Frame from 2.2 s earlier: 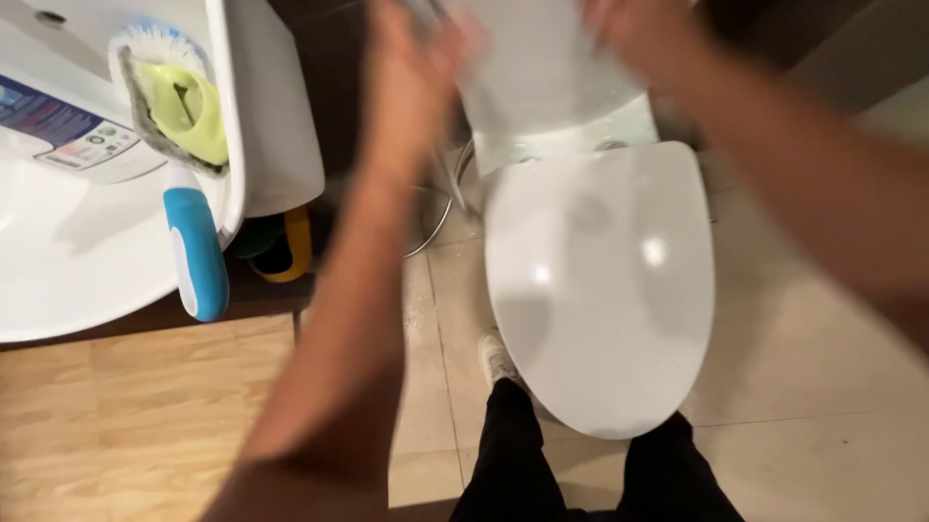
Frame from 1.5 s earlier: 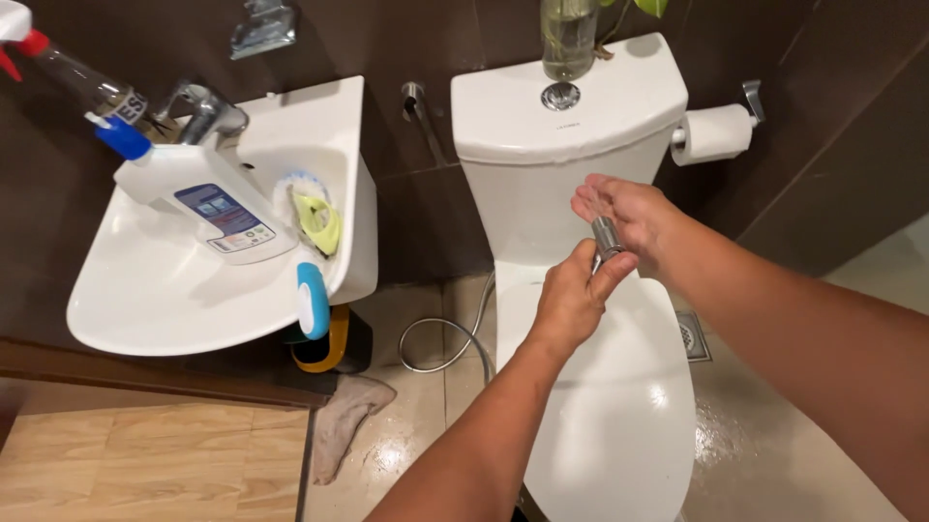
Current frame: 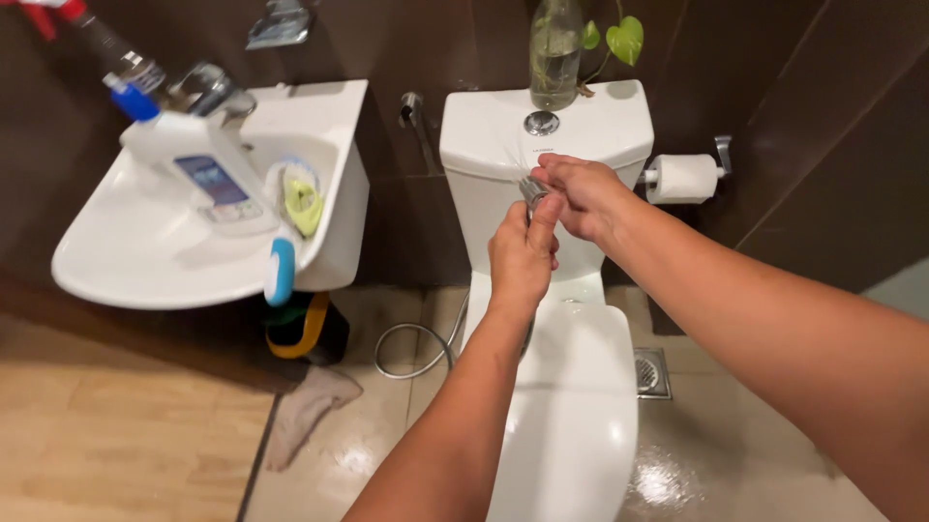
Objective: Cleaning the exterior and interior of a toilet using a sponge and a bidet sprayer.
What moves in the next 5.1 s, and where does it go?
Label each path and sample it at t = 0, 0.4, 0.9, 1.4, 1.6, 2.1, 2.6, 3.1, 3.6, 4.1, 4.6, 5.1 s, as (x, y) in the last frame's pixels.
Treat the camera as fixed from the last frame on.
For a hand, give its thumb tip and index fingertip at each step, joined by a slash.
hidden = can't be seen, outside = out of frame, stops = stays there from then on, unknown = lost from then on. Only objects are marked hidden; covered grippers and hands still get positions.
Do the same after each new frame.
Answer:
chrome bidet sprayer: (533, 197) (606, 274) (603, 321) (632, 349) (670, 340) (768, 317) (801, 270) (728, 247) (639, 241) (640, 269) (630, 264) (614, 290)
left hand: (559, 196)/(553, 227) (644, 281)/(622, 291) (630, 332)/(627, 348) (658, 371)/(655, 387) (701, 364)/(691, 380) (794, 338)/(773, 356) (835, 290)/(807, 313) (762, 260)/(744, 277) (681, 250)/(665, 258) (673, 305)/(647, 272) (646, 293)/(641, 275) (625, 324)/(623, 295)
right hand: (552, 169)/(542, 161) (569, 195)/(554, 192) (585, 233)/(570, 223) (609, 238)/(594, 231) (628, 224)/(614, 219) (669, 217)/(657, 202) (696, 190)/(687, 171) (671, 182)/(650, 207) (636, 212)/(612, 241) (636, 232)/(621, 259) (623, 292)/(605, 286) (600, 317)/(588, 313)

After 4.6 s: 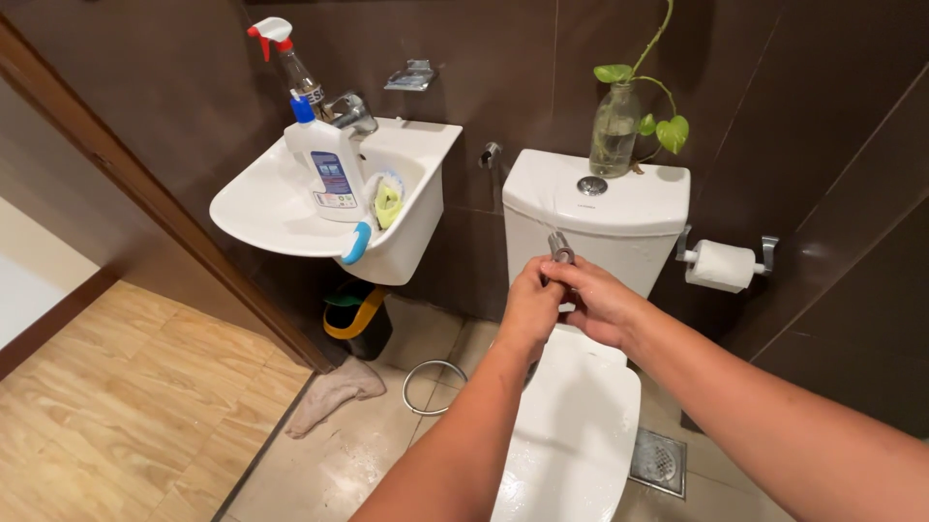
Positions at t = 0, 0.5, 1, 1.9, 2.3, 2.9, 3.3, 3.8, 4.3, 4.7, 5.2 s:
chrome bidet sprayer: (560, 249) (548, 269) (572, 284) (698, 282) (703, 299) (690, 327) (718, 315) (742, 294) (754, 302) (742, 309) (726, 346)
left hand: (566, 272)/(569, 263) (549, 294)/(556, 277) (569, 311)/(563, 303) (695, 312)/(689, 301) (699, 329)/(694, 320) (697, 355)/(685, 347) (719, 342)/(711, 330) (740, 318)/(731, 311) (752, 323)/(743, 314) (735, 335)/(731, 324) (720, 375)/(715, 368)
right hand: (549, 265)/(542, 264) (532, 284)/(528, 285) (553, 297)/(537, 304) (687, 294)/(656, 303) (682, 310)/(655, 315) (665, 345)/(643, 347) (693, 331)/(671, 332) (717, 309)/(695, 306) (730, 312)/(708, 308) (718, 323)/(695, 319) (704, 359)/(684, 360)

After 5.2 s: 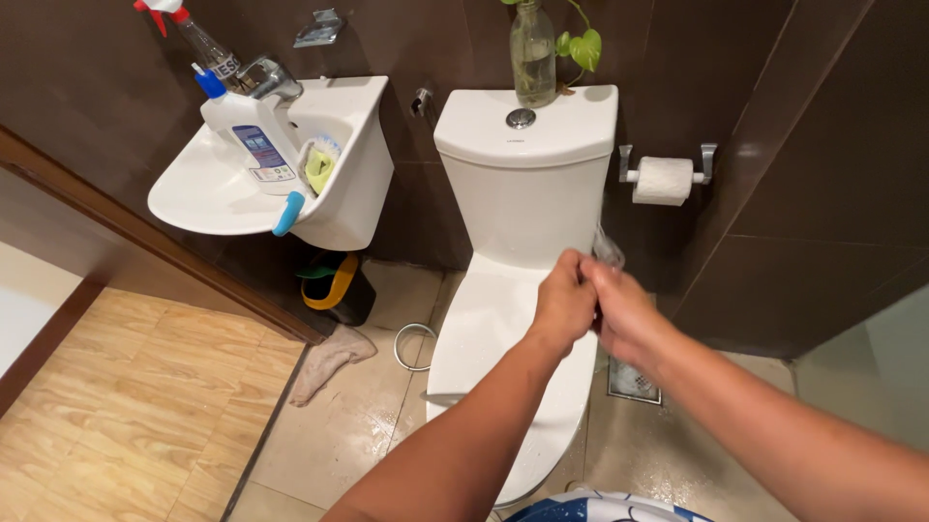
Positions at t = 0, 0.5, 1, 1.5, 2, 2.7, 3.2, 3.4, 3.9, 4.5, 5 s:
chrome bidet sprayer: (607, 254) (619, 237) (644, 170) (588, 188) (608, 249) (629, 263) (558, 292) (543, 290) (480, 338) (531, 378) (583, 450)
left hand: (598, 281)/(596, 275) (606, 262)/(604, 253) (631, 194)/(626, 185) (585, 212)/(580, 204) (594, 262)/(594, 258) (611, 280)/(609, 276) (551, 307)/(552, 307) (532, 307)/(535, 305) (474, 360)/(474, 356) (519, 400)/(522, 394) (577, 472)/(575, 463)
right hand: (588, 268)/(573, 272) (598, 250)/(579, 247) (622, 183)/(603, 183) (579, 200)/(562, 204) (587, 249)/(570, 248) (607, 268)/(593, 272) (544, 295)/(532, 304) (527, 296)/(517, 304) (468, 348)/(459, 347) (510, 387)/(499, 386) (564, 454)/(548, 452)

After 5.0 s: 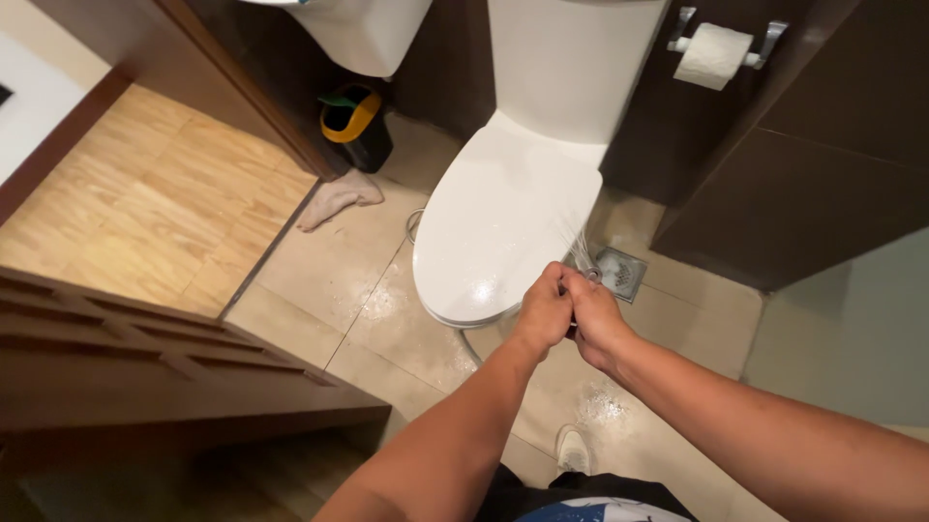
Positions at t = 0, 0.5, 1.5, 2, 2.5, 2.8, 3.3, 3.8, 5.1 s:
chrome bidet sprayer: (588, 271) (571, 306) (513, 316) (569, 255) (542, 231) (535, 236) (514, 265) (474, 272) (519, 243)
left hand: (578, 288)/(577, 282) (563, 324)/(564, 322) (514, 332)/(513, 327) (563, 285)/(559, 281) (549, 232)/(541, 231) (542, 236)/(536, 245) (523, 264)/(514, 266) (481, 276)/(475, 284) (525, 256)/(518, 263)
right hand: (569, 271)/(553, 272) (545, 309)/(534, 316) (507, 318)/(494, 327) (561, 212)/(556, 213) (539, 215)/(536, 215) (531, 218)/(527, 220) (519, 242)/(511, 243) (481, 245)/(474, 242) (516, 264)/(521, 265)

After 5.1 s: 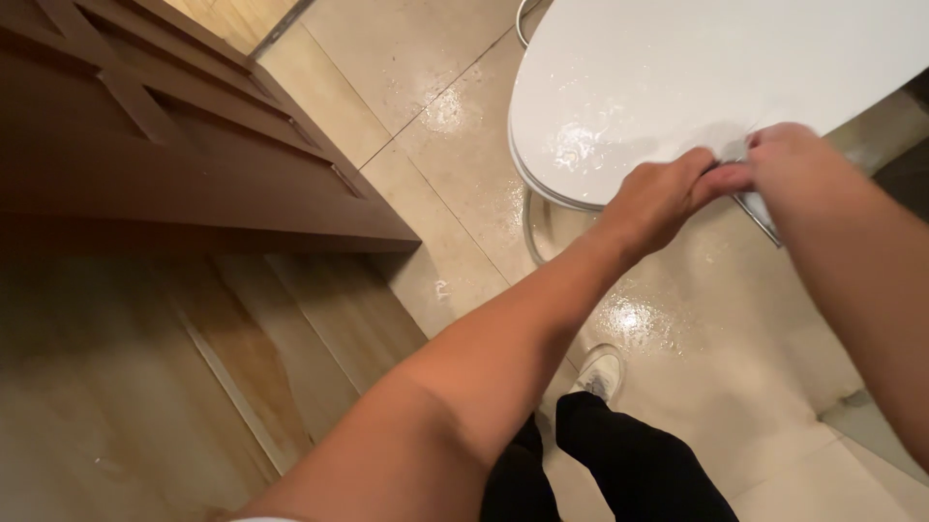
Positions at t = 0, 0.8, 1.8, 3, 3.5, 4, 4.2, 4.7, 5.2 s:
chrome bidet sprayer: (730, 157) (801, 170) hidden outside outside outside outside outside outside
white toilet lid: (697, 70) (697, 70) (827, 57) outside outside outside outside stops
left hand: (736, 181)/(704, 186) (821, 193)/(789, 200) outside/(654, 60) outside outside outside outside outside outside
right hand: (662, 179)/(666, 182) (716, 288)/(716, 293) (839, 148)/(834, 155) (835, 66)/(841, 66) outside outside outside outside outside

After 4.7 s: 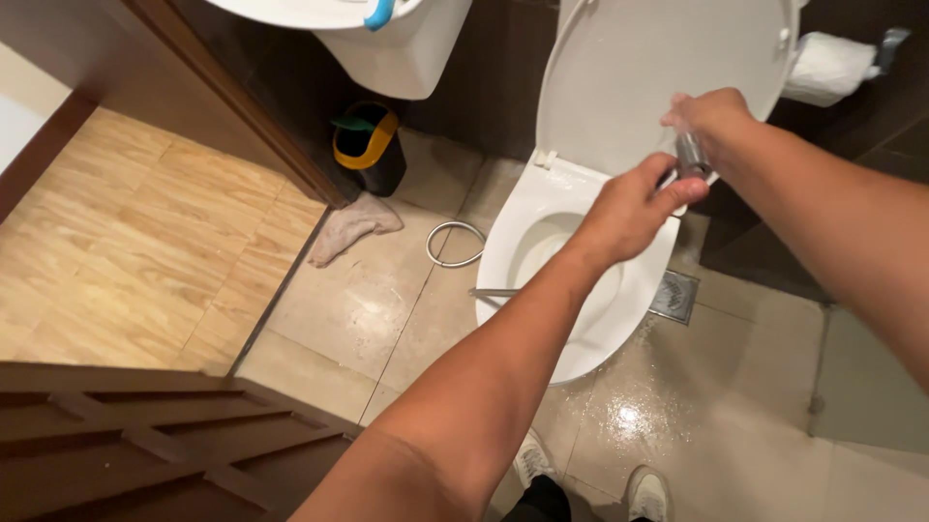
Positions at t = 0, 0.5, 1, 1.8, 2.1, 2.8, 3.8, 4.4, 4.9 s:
chrome bidet sprayer: (688, 157) (661, 79) (742, 141) (723, 89) (678, 137) (716, 178) (625, 220) (647, 255) (627, 232)
left hand: (705, 187)/(687, 179) (672, 84)/(675, 92) (745, 153)/(739, 164) (744, 108)/(739, 110) (689, 142)/(686, 152) (724, 196)/(718, 202) (635, 230)/(630, 233) (653, 255)/(649, 267) (641, 246)/(633, 249)
right hand: (672, 103)/(667, 115) (683, 96)/(654, 104) (713, 182)/(703, 159) (701, 131)/(694, 110) (655, 176)/(643, 156) (696, 214)/(689, 193) (612, 251)/(598, 239) (622, 282)/(612, 264) (615, 258)/(601, 249)

